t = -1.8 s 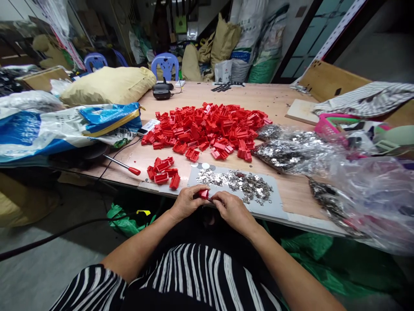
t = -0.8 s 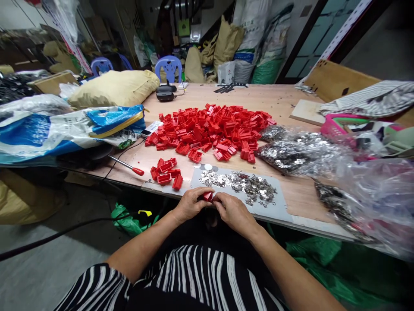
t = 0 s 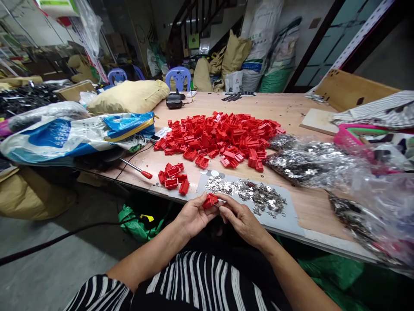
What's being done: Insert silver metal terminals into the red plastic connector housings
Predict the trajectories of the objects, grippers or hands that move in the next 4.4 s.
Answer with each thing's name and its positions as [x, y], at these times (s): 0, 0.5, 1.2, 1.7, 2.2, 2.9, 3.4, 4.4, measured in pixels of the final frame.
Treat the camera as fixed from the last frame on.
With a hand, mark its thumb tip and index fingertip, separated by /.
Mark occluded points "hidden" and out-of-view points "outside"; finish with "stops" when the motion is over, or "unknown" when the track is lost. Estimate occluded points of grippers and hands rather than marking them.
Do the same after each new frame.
red plastic connector housing: [210, 201] [213, 204] [190, 202] hidden hidden hidden hidden hidden
handful of red connector housings: [173, 180] [173, 180] [173, 180] [173, 180] [173, 180] [147, 205] hidden hidden
small bunch of red connector housings: hidden hidden hidden hidden hidden [167, 173] [167, 173] [159, 177]
small yellow-handled screwdriver: [221, 204] hidden hidden [193, 186] hidden hidden hidden hidden
left hand: [207, 192]/[213, 195] [209, 194]/[215, 197] [191, 198]/[190, 201] [157, 198]/[149, 188] [155, 188]/[167, 190] [141, 198]/[152, 195] [135, 195]/[141, 200] [131, 197]/[131, 198]
right hand: [221, 207]/[213, 194] [223, 200]/[215, 200] [208, 210]/[206, 195] [190, 196]/[183, 170] [182, 194]/[174, 172] [159, 211]/[145, 202] [170, 176]/[166, 164] [159, 182]/[155, 178]

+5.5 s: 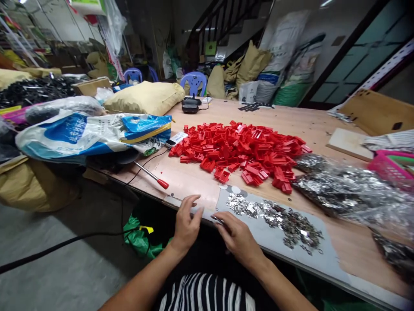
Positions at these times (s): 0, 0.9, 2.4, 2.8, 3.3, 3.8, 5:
red plastic connector housing: hidden [236, 205] [242, 244] [238, 245] [244, 249] [252, 265] [250, 261]
small yellow-handled screwdriver: [219, 222] hidden [315, 265] [280, 263] [277, 265] [275, 268] [277, 261]
small silver metal terminal: hidden hidden [291, 252] [255, 250] [257, 254] [261, 256] [257, 250]
left hand: [200, 207]/[201, 196] [237, 208]/[231, 208] [247, 254]/[237, 229] [242, 255]/[236, 234] [247, 254]/[243, 232] [251, 257]/[260, 259] [249, 251]/[259, 252]
right hand: [217, 223]/[211, 218] [295, 251]/[293, 248] [296, 252]/[293, 252] [266, 258]/[261, 257] [267, 260]/[262, 257] [270, 264]/[263, 263] [266, 258]/[261, 256]

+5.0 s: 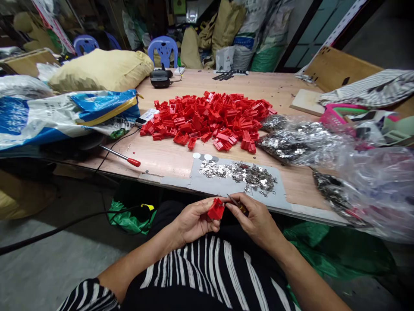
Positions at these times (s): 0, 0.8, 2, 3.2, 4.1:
small yellow-handled screwdriver: [237, 204] [233, 207] [226, 204] [231, 203] [229, 199]
left hand: [214, 202]/[224, 200] [215, 203]/[219, 205] [212, 201]/[214, 202] [213, 201]/[215, 200] [216, 201]/[218, 201]
right hand: [229, 204]/[226, 203] [225, 208]/[221, 209] [225, 206]/[220, 208] [222, 204]/[226, 210] [220, 204]/[226, 204]

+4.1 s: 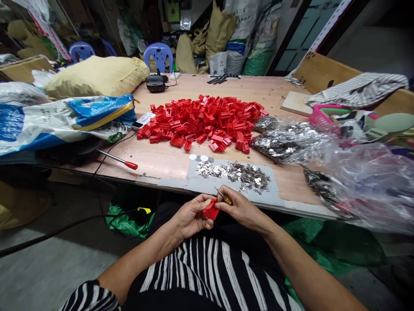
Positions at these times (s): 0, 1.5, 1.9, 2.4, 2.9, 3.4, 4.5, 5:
red plastic connector housing: [211, 209] [211, 204] [207, 203] [188, 183] [189, 183] [195, 183] stops
small yellow-handled screwdriver: [224, 198] [225, 198] [222, 197] [214, 175] [213, 177] [213, 185] [215, 188] [208, 187]
left hand: [212, 200]/[214, 200] [215, 209]/[217, 198] [210, 208]/[210, 197] [191, 187]/[188, 175] [194, 186]/[188, 174] [198, 184]/[197, 172] [202, 187]/[204, 173] [203, 187]/[206, 174]
right hand: [216, 203]/[222, 202] [217, 198]/[218, 198] [214, 198]/[214, 197] [210, 176]/[208, 174] [207, 177]/[206, 178] [206, 185]/[204, 188] [214, 188]/[208, 185] [212, 188]/[206, 188]

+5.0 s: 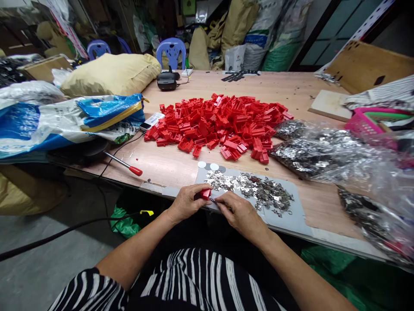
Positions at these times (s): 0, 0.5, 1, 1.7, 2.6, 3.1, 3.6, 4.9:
red plastic connector housing: [205, 194] [205, 195] [205, 198] [210, 204] [166, 168] stops
red plastic connector housing: hidden hidden hidden hidden [216, 154] [207, 196] [209, 202] [216, 213]
small yellow-handled screwdriver: [217, 202] [220, 202] [224, 202] hidden [227, 163] [244, 185] [266, 212] [242, 210]
left hand: [210, 202]/[215, 188] [210, 201]/[214, 189] [206, 195]/[204, 193] [207, 195]/[206, 198] [184, 183]/[179, 173] [209, 198]/[207, 193] [215, 208]/[210, 194] [214, 205]/[224, 203]
right hand: [221, 204]/[214, 203] [218, 202]/[214, 203] [225, 205]/[217, 196] [222, 199]/[212, 197] [221, 165]/[215, 160] [247, 203]/[241, 199] [259, 210]/[258, 209] [233, 209]/[228, 208]

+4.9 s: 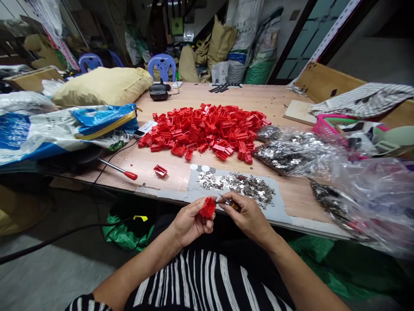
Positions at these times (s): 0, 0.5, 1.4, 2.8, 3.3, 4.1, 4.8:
red plastic connector housing: [208, 208] [210, 211] [209, 211] [211, 208] [208, 216] [188, 195] [193, 196]
small yellow-handled screwdriver: [230, 203] [227, 207] [229, 209] [230, 203] [225, 210] [215, 188] [214, 193]
left hand: [205, 201]/[214, 199] [208, 202]/[215, 206] [207, 202]/[213, 200] [216, 214]/[217, 201] [213, 224]/[216, 211] [190, 199]/[188, 185] [193, 196]/[193, 183]
right hand: [223, 204]/[218, 203] [222, 207]/[216, 208] [220, 209]/[217, 210] [219, 204]/[223, 205] [214, 213]/[219, 212] [211, 189]/[210, 188] [204, 194]/[205, 198]

